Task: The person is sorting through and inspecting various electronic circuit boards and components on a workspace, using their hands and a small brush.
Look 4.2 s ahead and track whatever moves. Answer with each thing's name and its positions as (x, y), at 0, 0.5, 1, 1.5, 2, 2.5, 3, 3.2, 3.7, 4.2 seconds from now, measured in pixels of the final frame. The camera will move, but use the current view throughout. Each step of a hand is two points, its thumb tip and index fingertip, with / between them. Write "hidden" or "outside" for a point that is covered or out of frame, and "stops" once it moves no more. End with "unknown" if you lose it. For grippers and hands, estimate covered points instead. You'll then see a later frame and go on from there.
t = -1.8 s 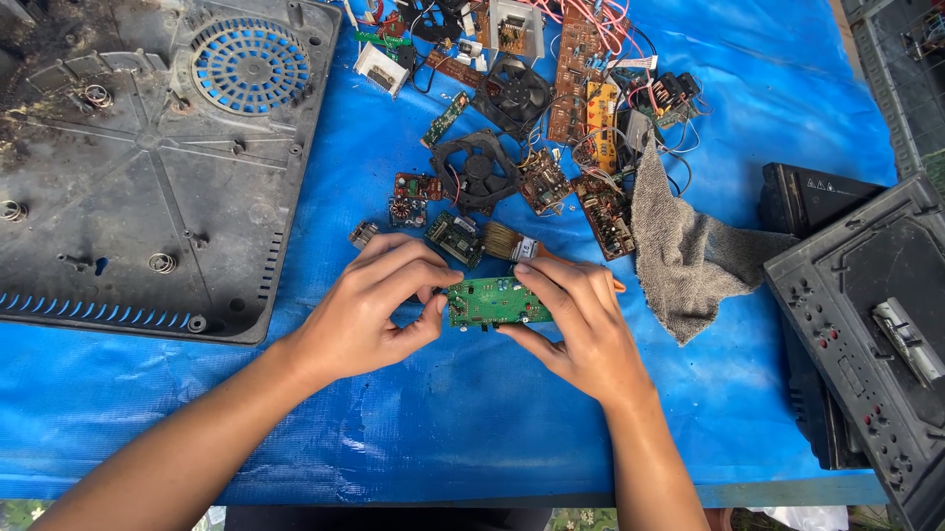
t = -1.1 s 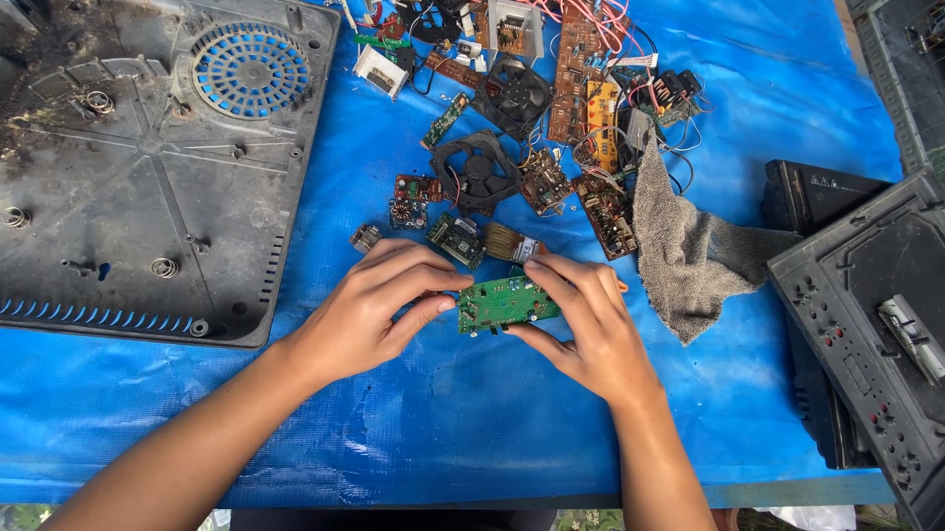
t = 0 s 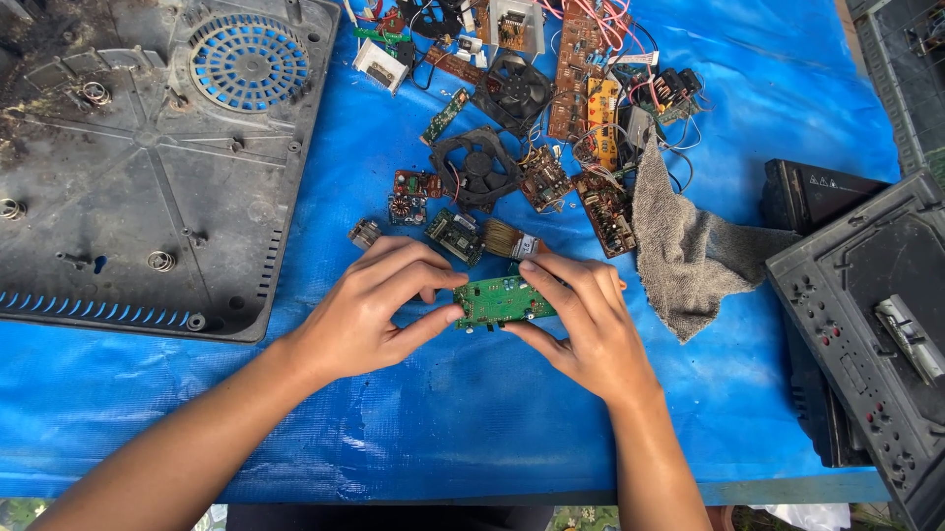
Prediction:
green rectangular circuit board: (502, 301) (502, 299) (540, 278) (527, 285) (511, 298) (513, 303) (504, 301) (504, 305) (499, 301) (496, 298)
left hand: (455, 301)/(463, 285) (451, 298)/(461, 282) (421, 252)/(425, 239) (248, 265)/(396, 173) (231, 257)/(433, 214) (245, 321)/(465, 240) (456, 332)/(442, 207) (486, 367)/(486, 252) (481, 343)/(480, 258) (477, 335)/(494, 270)
right hand: (509, 317)/(518, 263) (505, 317)/(518, 264) (531, 304)/(569, 243) (520, 320)/(556, 247) (504, 340)/(532, 261) (508, 335)/(530, 262) (502, 340)/(542, 248) (499, 344)/(546, 250) (541, 323)/(574, 248) (525, 303)/(546, 258)

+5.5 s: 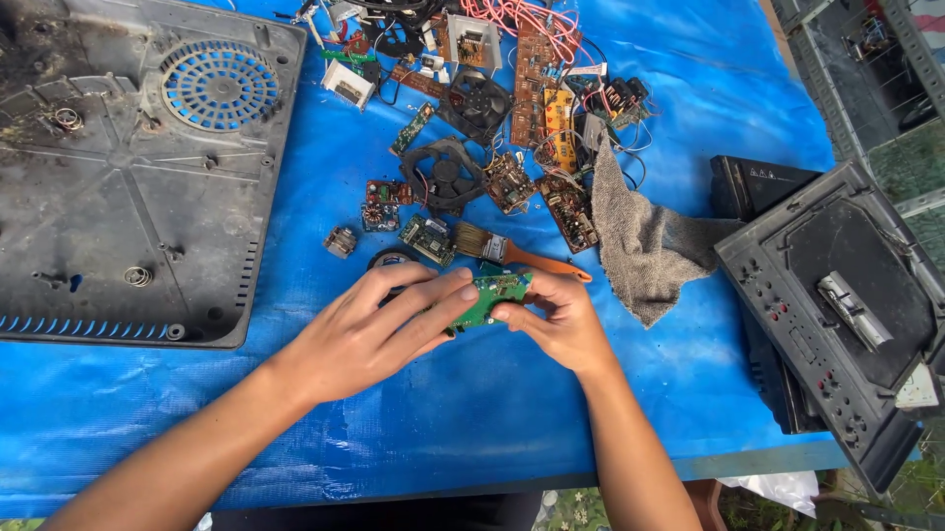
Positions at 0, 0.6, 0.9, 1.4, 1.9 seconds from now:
left hand: (445, 331)/(470, 285) (441, 330)/(470, 284) (444, 336)/(464, 281) (446, 334)/(465, 277) (446, 336)/(457, 270)

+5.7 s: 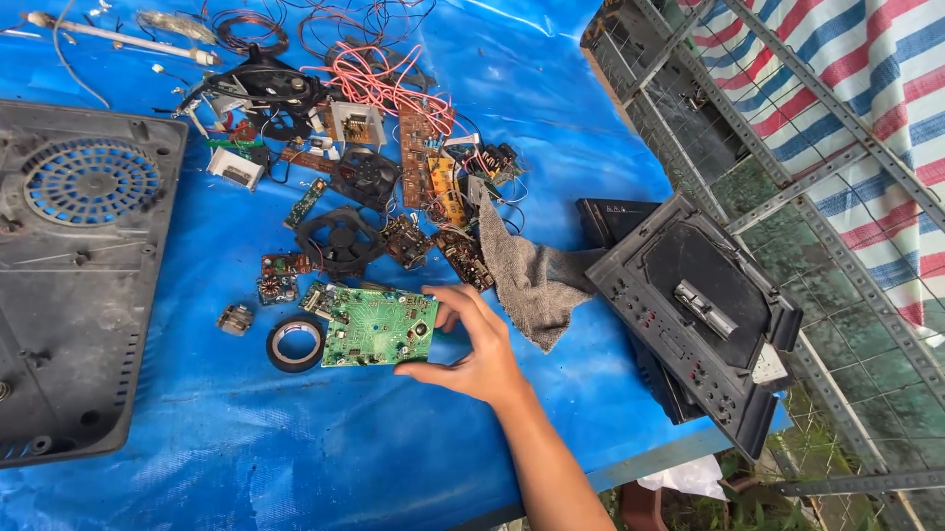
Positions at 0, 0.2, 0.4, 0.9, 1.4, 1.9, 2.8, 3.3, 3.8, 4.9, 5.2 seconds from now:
green rectangular circuit board: (378, 326) (378, 328) (377, 324) (359, 325) (346, 336) (339, 349) (342, 356) (339, 358) stops
left hand: (184, 366)/(142, 392) (198, 360)/(159, 392) (219, 348)/(186, 381) (370, 373)/(309, 282) (360, 353)/(314, 292) (366, 366)/(308, 316) (362, 372)/(320, 332) (365, 376)/(318, 337) (368, 376)/(315, 341) (360, 379)/(318, 340) (359, 377)/(316, 343)
right hand: (397, 366)/(427, 288) (398, 367)/(427, 289) (396, 365)/(426, 289) (381, 366)/(414, 297) (374, 374)/(396, 315) (369, 380)/(386, 324) (368, 383)/(383, 325) (362, 389)/(379, 331) stops

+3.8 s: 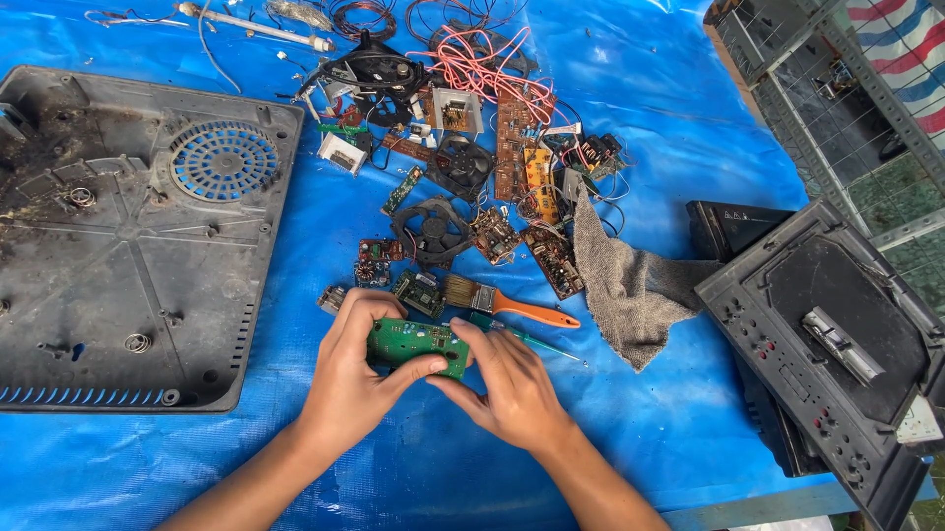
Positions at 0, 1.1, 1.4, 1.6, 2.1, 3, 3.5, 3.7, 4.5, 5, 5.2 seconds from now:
left hand: (445, 365)/(399, 324) (437, 367)/(401, 324) (436, 365)/(399, 326) (440, 366)/(397, 326) (440, 363)/(397, 325) (436, 363)/(401, 318) (432, 368)/(403, 317) (430, 362)/(405, 321) (434, 362)/(400, 323) (431, 358)/(403, 319) (422, 346)/(396, 320)

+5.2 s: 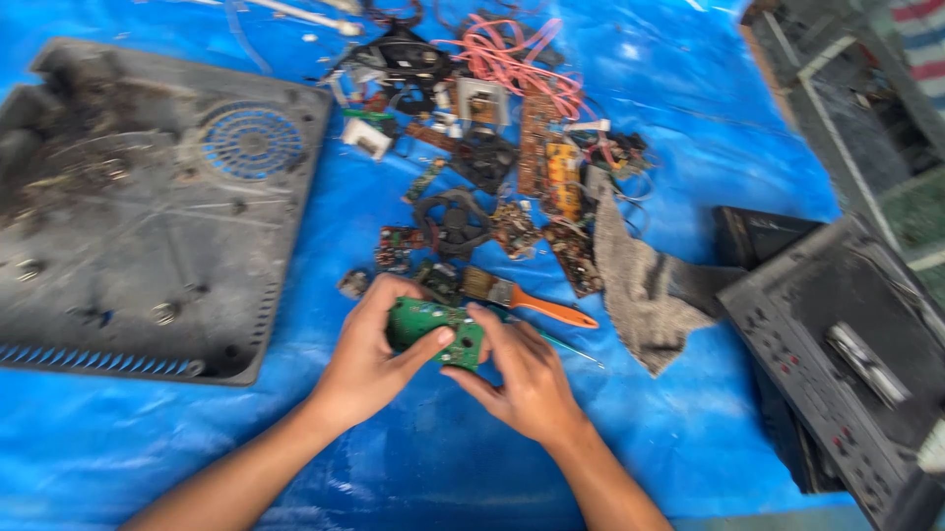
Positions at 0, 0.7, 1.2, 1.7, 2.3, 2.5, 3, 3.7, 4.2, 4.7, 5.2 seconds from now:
green rectangular circuit board: (434, 332) (433, 337) (433, 331) (447, 307) (482, 302) (480, 343) (452, 379) stops
left hand: (444, 338)/(420, 310) (430, 320)/(423, 302) (429, 322)/(422, 299) (423, 309)/(394, 248) (371, 357)/(377, 346) (356, 382)/(359, 366) (348, 378)/(356, 361) (343, 373)/(349, 364) (346, 370)/(353, 359) (346, 371)/(363, 356) (365, 336)/(373, 331)
right hand: (450, 370)/(474, 306) (456, 374)/(482, 300) (461, 365)/(483, 302) (463, 352)/(502, 292) (496, 343)/(534, 282) (503, 378)/(518, 309) (492, 392)/(502, 325) (495, 347)/(493, 324) stops

